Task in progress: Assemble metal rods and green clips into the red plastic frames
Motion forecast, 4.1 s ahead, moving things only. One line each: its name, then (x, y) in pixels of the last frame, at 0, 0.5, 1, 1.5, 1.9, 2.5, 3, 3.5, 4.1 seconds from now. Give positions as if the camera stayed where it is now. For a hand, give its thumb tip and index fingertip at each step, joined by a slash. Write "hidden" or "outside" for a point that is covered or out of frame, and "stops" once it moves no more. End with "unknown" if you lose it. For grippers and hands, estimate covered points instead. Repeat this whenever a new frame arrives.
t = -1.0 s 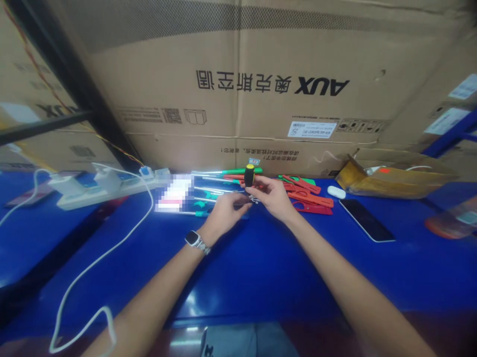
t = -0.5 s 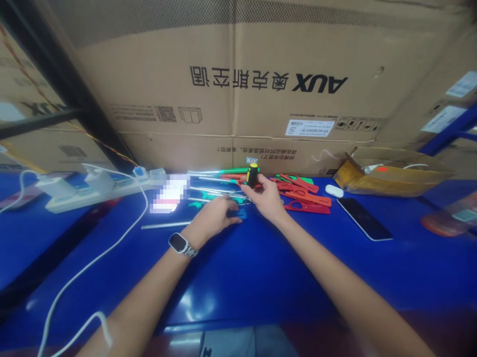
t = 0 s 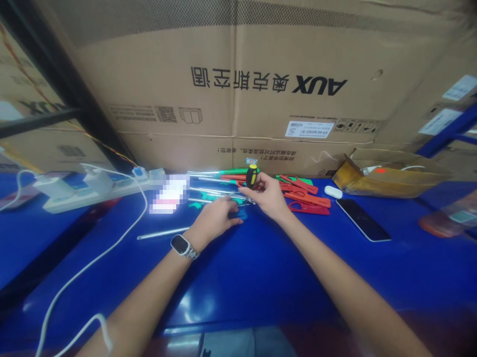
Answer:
right hand: (239, 189)/(250, 187) (240, 191)/(238, 184) (240, 187)/(250, 187) (239, 190)/(257, 191) (243, 188)/(239, 186) (239, 187)/(247, 190) (239, 194)/(242, 191) (238, 193)/(240, 185) (240, 198)/(244, 197)

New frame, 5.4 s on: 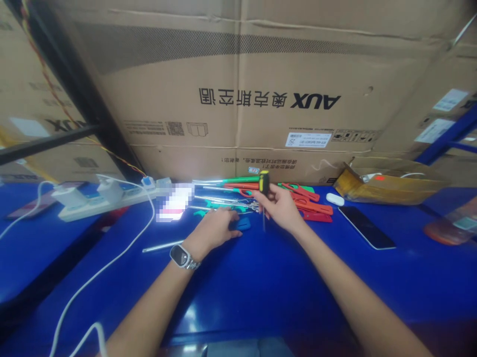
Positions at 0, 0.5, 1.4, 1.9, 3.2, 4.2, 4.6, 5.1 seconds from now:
black and yellow screwdriver: (265, 190) (253, 232) (250, 244) stops
blue plastic frame with metal rod: (238, 223) (230, 208) (243, 179) (244, 177) (237, 177) stops
red plastic frame: hidden hidden hidden hidden (274, 194) (238, 223) stops
left hand: (240, 233)/(238, 222) (227, 214)/(226, 208) (236, 180)/(241, 175) (229, 182)/(236, 174) (261, 191)/(265, 192) (213, 208)/(220, 208) (226, 198)/(230, 201) (227, 187)/(235, 187)
right hand: (252, 195)/(257, 199) (251, 238)/(255, 233) (261, 181)/(253, 175) (259, 181)/(254, 172) (280, 197)/(274, 189) (251, 213)/(239, 208) (248, 195)/(243, 197) (255, 199)/(251, 197)

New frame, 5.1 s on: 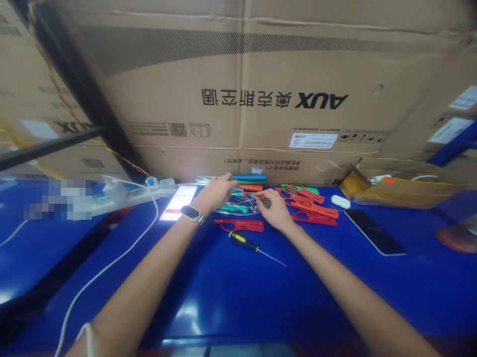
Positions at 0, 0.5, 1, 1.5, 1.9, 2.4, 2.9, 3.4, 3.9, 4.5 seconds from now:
metal rod with wire: (224, 182) (214, 171) (224, 186) (227, 205) (227, 207) (226, 207) (226, 209) (224, 208) stops
left hand: (230, 188)/(237, 188) (223, 174)/(232, 172) (224, 184)/(234, 180) (224, 207)/(232, 203) (225, 207)/(233, 204) (225, 210)/(234, 206) (227, 212)/(235, 207) (226, 211)/(234, 207) (229, 211)/(233, 209) (226, 211)/(230, 209)
right hand: (258, 201)/(253, 198) (246, 195)/(246, 195) (249, 198)/(247, 198) (260, 214)/(247, 214) (246, 220)/(245, 209) (242, 209)/(239, 210) (238, 213)/(236, 207) (247, 210)/(241, 211) stops

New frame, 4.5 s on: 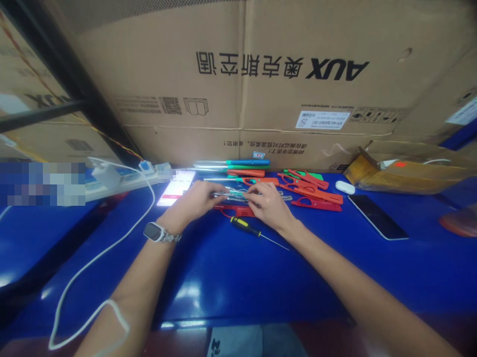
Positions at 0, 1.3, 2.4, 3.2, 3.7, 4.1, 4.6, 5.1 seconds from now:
metal rod with wire: (222, 195) (225, 196) (232, 201) (232, 201) (230, 201) (228, 202) (227, 206) (223, 207)
left hand: (227, 196)/(230, 194) (233, 195)/(234, 197) (238, 205)/(241, 204) (241, 201)/(238, 209) (236, 202)/(235, 208) (231, 206)/(235, 204) (236, 211)/(241, 212) (230, 207)/(234, 210)
right hand: (248, 198)/(241, 198) (248, 206)/(245, 193) (244, 205)/(246, 203) (245, 206)/(245, 205) (247, 213)/(246, 208) (246, 212)/(243, 206) (244, 215)/(242, 216) (255, 218)/(252, 221)

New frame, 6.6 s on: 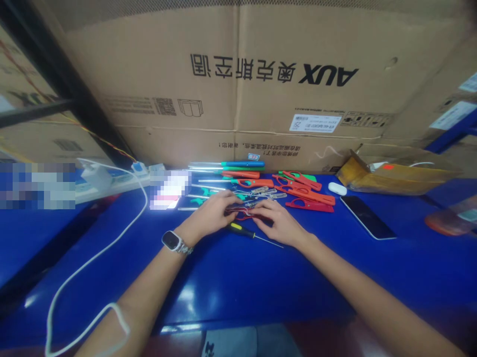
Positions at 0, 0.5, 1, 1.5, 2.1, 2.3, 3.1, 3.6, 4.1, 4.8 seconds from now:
left hand: (237, 212)/(244, 205) (232, 210)/(234, 211) (234, 209)/(236, 210) (236, 210)/(235, 210) (234, 208)/(237, 209) (235, 207)/(236, 210) (227, 206)/(231, 206) (231, 207)/(231, 209) (232, 207)/(234, 211) (221, 209)/(227, 210)
right hand: (255, 219)/(247, 216) (241, 211)/(243, 206) (242, 210)/(244, 209) (242, 215)/(246, 211) (242, 211)/(242, 211) (243, 209)/(243, 211) stops

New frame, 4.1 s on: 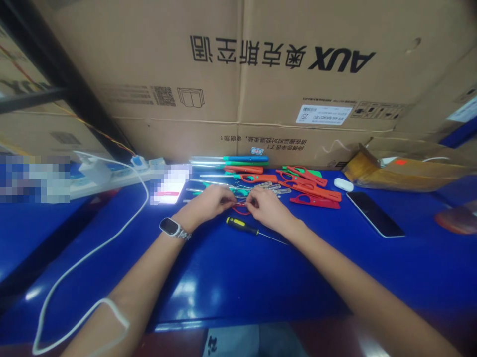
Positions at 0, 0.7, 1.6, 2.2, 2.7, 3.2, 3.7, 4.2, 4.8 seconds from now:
red plastic frame: (244, 208) (243, 209) (240, 211) (251, 209) (251, 209) (251, 209) (252, 219) (250, 212) (250, 211)
metal rod with wire: (226, 203) (224, 205) (218, 207) (210, 207) (210, 207) (217, 206) (223, 198) (227, 193) (227, 198)
green clip: hidden hidden (226, 191) (226, 191) (226, 191) (233, 189) (253, 199) (246, 205) (235, 207)
left hand: (234, 203)/(237, 206) (223, 204)/(229, 206) (217, 207)/(222, 209) (209, 188)/(213, 189) (220, 190)/(224, 192) (214, 208)/(223, 204) (218, 200)/(230, 199) (229, 197)/(241, 190) (235, 200)/(237, 200)
right hand: (249, 203)/(247, 207) (249, 204)/(249, 209) (243, 203)/(244, 208) (239, 190)/(237, 192) (245, 193)/(246, 191) (244, 192)/(245, 190) (253, 202)/(252, 196) (246, 209)/(246, 206) (247, 217)/(250, 210)

